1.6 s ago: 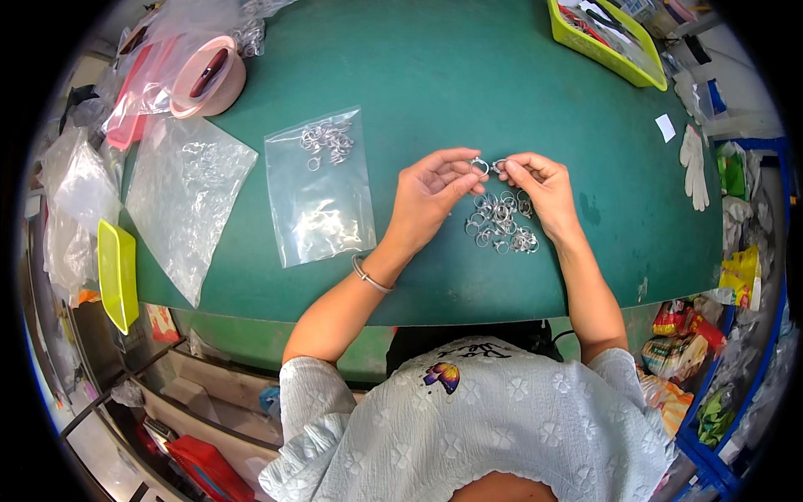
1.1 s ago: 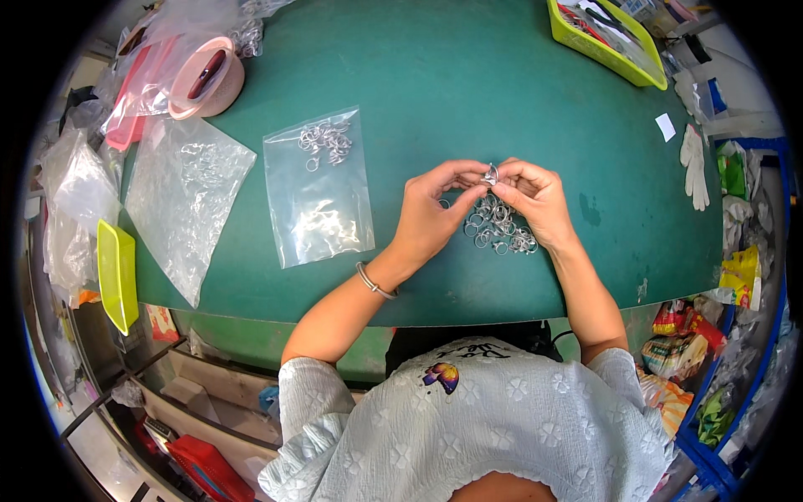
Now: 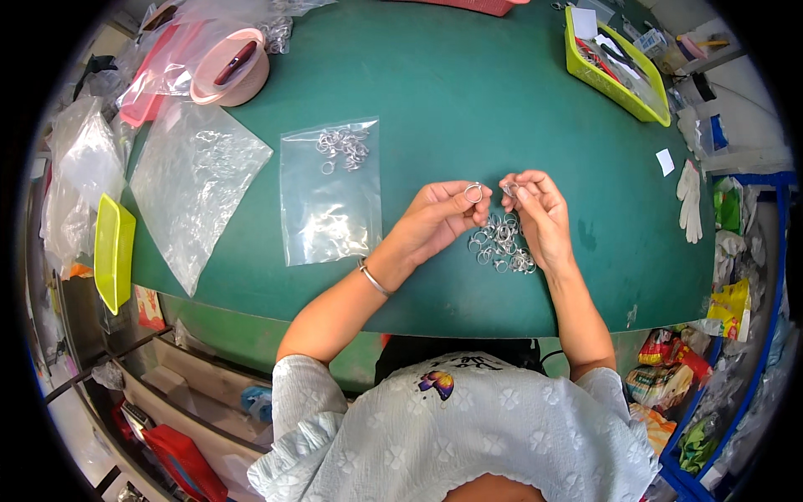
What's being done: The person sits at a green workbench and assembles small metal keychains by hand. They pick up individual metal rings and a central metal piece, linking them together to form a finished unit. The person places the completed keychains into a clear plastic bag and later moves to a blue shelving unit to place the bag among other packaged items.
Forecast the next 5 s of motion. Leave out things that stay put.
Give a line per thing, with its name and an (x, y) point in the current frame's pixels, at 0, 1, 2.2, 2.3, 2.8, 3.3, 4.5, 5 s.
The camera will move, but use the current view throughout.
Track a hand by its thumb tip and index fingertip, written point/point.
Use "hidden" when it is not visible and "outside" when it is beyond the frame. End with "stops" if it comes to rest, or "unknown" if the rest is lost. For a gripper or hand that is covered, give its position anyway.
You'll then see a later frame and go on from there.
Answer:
silver metal ring: (511, 190) (492, 138) hidden hidden hidden hidden hidden hidden
handful of silver metal rings: (474, 192) hidden (440, 163) (433, 171) (440, 178) (447, 185) (463, 186) (444, 189)
left hand: (473, 191)/(488, 193) (480, 198)/(481, 178) (434, 152)/(449, 152) (429, 149)/(445, 148) (433, 149)/(444, 148) (481, 186)/(485, 171) (476, 192)/(488, 179) (451, 164)/(458, 180)
right hand: (521, 189)/(514, 178) (498, 141)/(499, 143) (479, 209)/(474, 195) (466, 228)/(461, 213) (449, 245)/(447, 235) (496, 189)/(486, 188) (490, 197)/(483, 185) (499, 246)/(499, 218)

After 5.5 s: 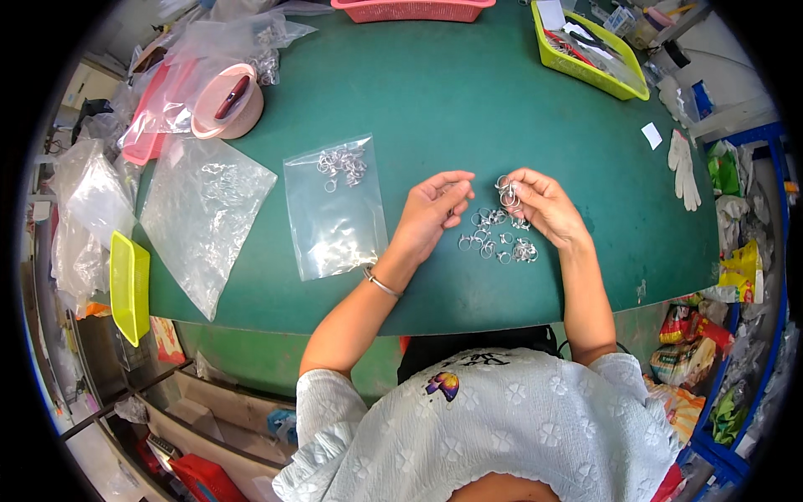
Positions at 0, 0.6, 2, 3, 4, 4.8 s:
handful of silver metal rings: (447, 195) (455, 198) (455, 200) (464, 204) (472, 225) (453, 199)
small cluster of silver rings: (509, 197) (489, 199) (490, 197) (505, 198) (514, 192) (495, 195)
left hand: (467, 185)/(471, 177) (480, 199)/(482, 185) (479, 201)/(478, 195) (466, 183)/(482, 189) (482, 208)/(490, 209) (477, 193)/(479, 194)
right hand: (513, 184)/(504, 185) (500, 191)/(490, 189) (495, 187)/(486, 186) (516, 174)/(500, 177) (505, 192)/(495, 169) (509, 183)/(498, 168)

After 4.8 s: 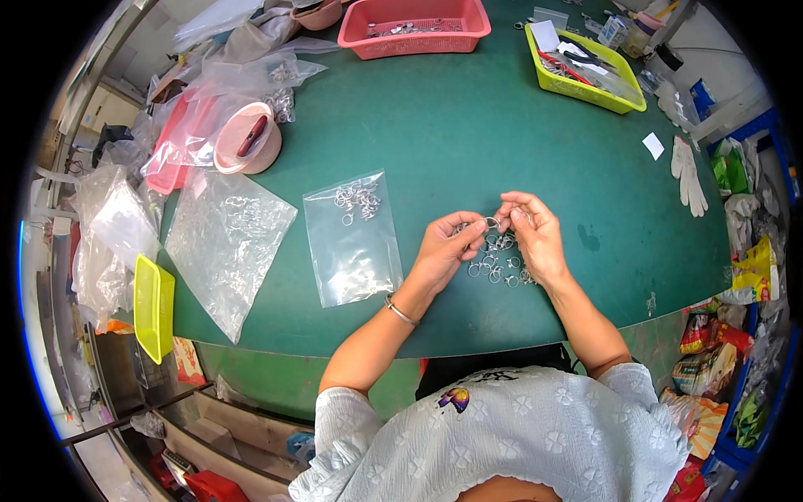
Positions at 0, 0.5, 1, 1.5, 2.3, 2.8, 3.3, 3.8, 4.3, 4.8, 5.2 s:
small cluster of silver rings: hidden hidden hidden hidden hidden hidden (503, 243) (512, 232) (502, 212) (505, 216) (502, 224)
left hand: (481, 221)/(484, 222) (481, 223)/(482, 220) (481, 225)/(482, 220) (479, 221)/(483, 216) (455, 206)/(461, 192) (472, 210)/(480, 202) (472, 217)/(479, 210) (469, 213)/(478, 211) (491, 231)/(486, 216) (471, 221)/(478, 214) (473, 223)/(480, 211)
right hand: (512, 210)/(501, 196) (497, 221)/(491, 214) (497, 223)/(492, 212) (498, 224)/(495, 214) (453, 69)/(451, 61) (488, 208)/(481, 185) (508, 243)/(505, 213) (511, 234)/(509, 227) (512, 206)/(501, 204) (514, 208)/(504, 208) (509, 216)/(501, 215)

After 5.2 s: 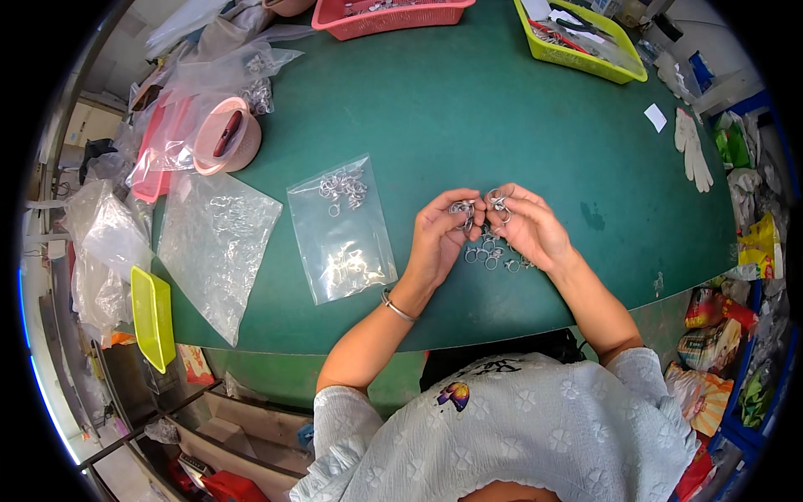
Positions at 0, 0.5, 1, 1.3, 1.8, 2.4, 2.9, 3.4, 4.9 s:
handful of silver metal rings: (463, 212) (460, 218) (454, 219) (461, 215) (455, 217) (459, 217) (458, 217) (467, 227) (474, 235)
small cluster of silver rings: (499, 206) (495, 213) (495, 208) (501, 209) (498, 212) (492, 217) (493, 224) (511, 215) hidden
left hand: (468, 207)/(475, 193) (488, 218)/(489, 201) (479, 211)/(478, 206) (470, 204)/(476, 202) (467, 206)/(473, 212) (479, 208)/(484, 205) (477, 208)/(483, 209) (470, 213)/(480, 210) (480, 216)/(488, 215)
right hand: (507, 197)/(498, 196) (503, 206)/(492, 209) (509, 202)/(496, 210) (513, 199)/(502, 212) (508, 208)/(494, 211) (500, 218)/(486, 214) (491, 226)/(484, 218) (497, 216)/(489, 205) (502, 218)/(482, 203)

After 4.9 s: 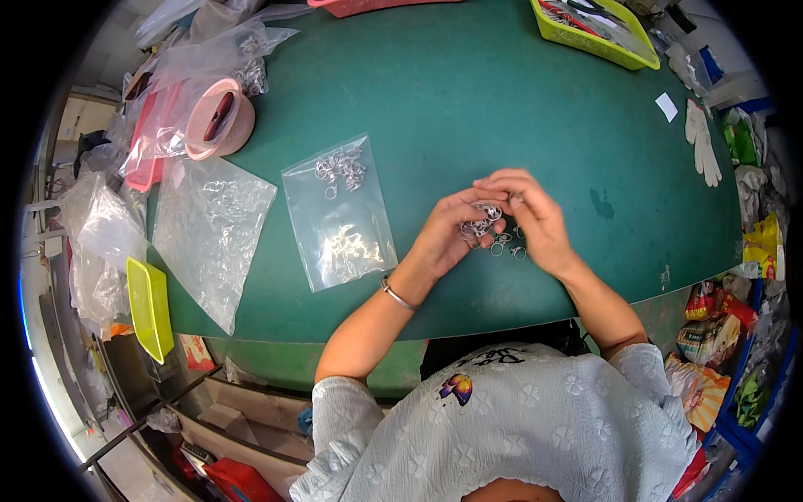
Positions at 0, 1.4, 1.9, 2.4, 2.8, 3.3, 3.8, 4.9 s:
small clear plastic bag of metal rings: (339, 213) (349, 223) (360, 213) (312, 219) (300, 235) stops
pile of silver metal rings: (508, 243) (508, 243) (508, 243) (508, 243) (487, 243) (491, 222) (496, 198) (447, 195)
handful of silver metal rings: (481, 221) (375, 263) hidden hidden hidden hidden hidden hidden
left hand: (487, 200)/(495, 199) (360, 246)/(368, 229) (321, 228)/(314, 187) (309, 240)/(255, 248) (376, 284)/(305, 294) (486, 198)/(472, 158) (463, 190)/(498, 181) (425, 171)/(462, 164)
right hand: (511, 204)/(490, 187) (403, 240)/(406, 236) (443, 261)/(441, 242) (499, 271)/(515, 197) (479, 259)/(474, 234) (492, 234)/(497, 230) (475, 195)/(479, 189) (481, 195)/(483, 175)

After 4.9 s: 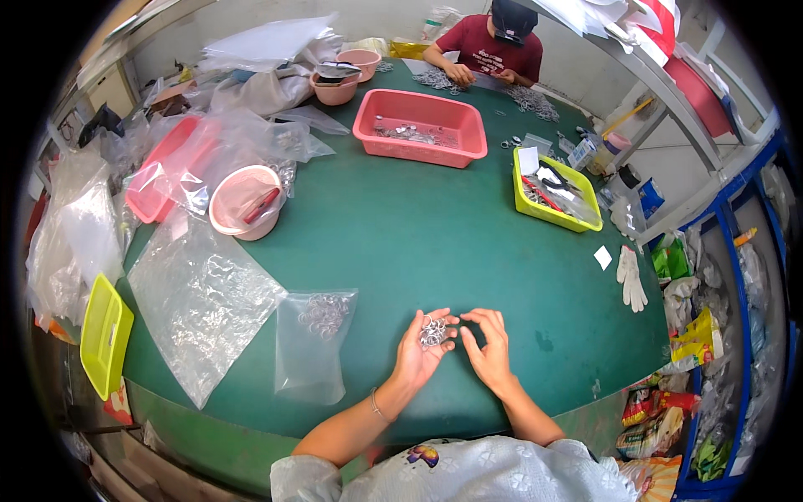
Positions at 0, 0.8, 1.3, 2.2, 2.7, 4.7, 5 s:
pile of silver metal rings: (434, 333) (390, 306) (397, 305) (442, 310) (455, 325) (465, 336) (471, 338)
silver metal ring: (434, 336) (434, 336) (439, 322) (519, 306) (534, 325) hidden hidden
left hand: (418, 311)/(446, 310) (379, 291)/(397, 283) (397, 290)/(410, 282) (510, 304)/(514, 313) (526, 325)/(529, 330) (504, 316)/(531, 297) (505, 320)/(534, 303)
right hand: (459, 335)/(463, 321) (455, 341)/(456, 334) (445, 327)/(445, 323) (540, 302)/(531, 311) (551, 334)/(540, 314) (524, 348)/(525, 333) (535, 335)/(536, 330)

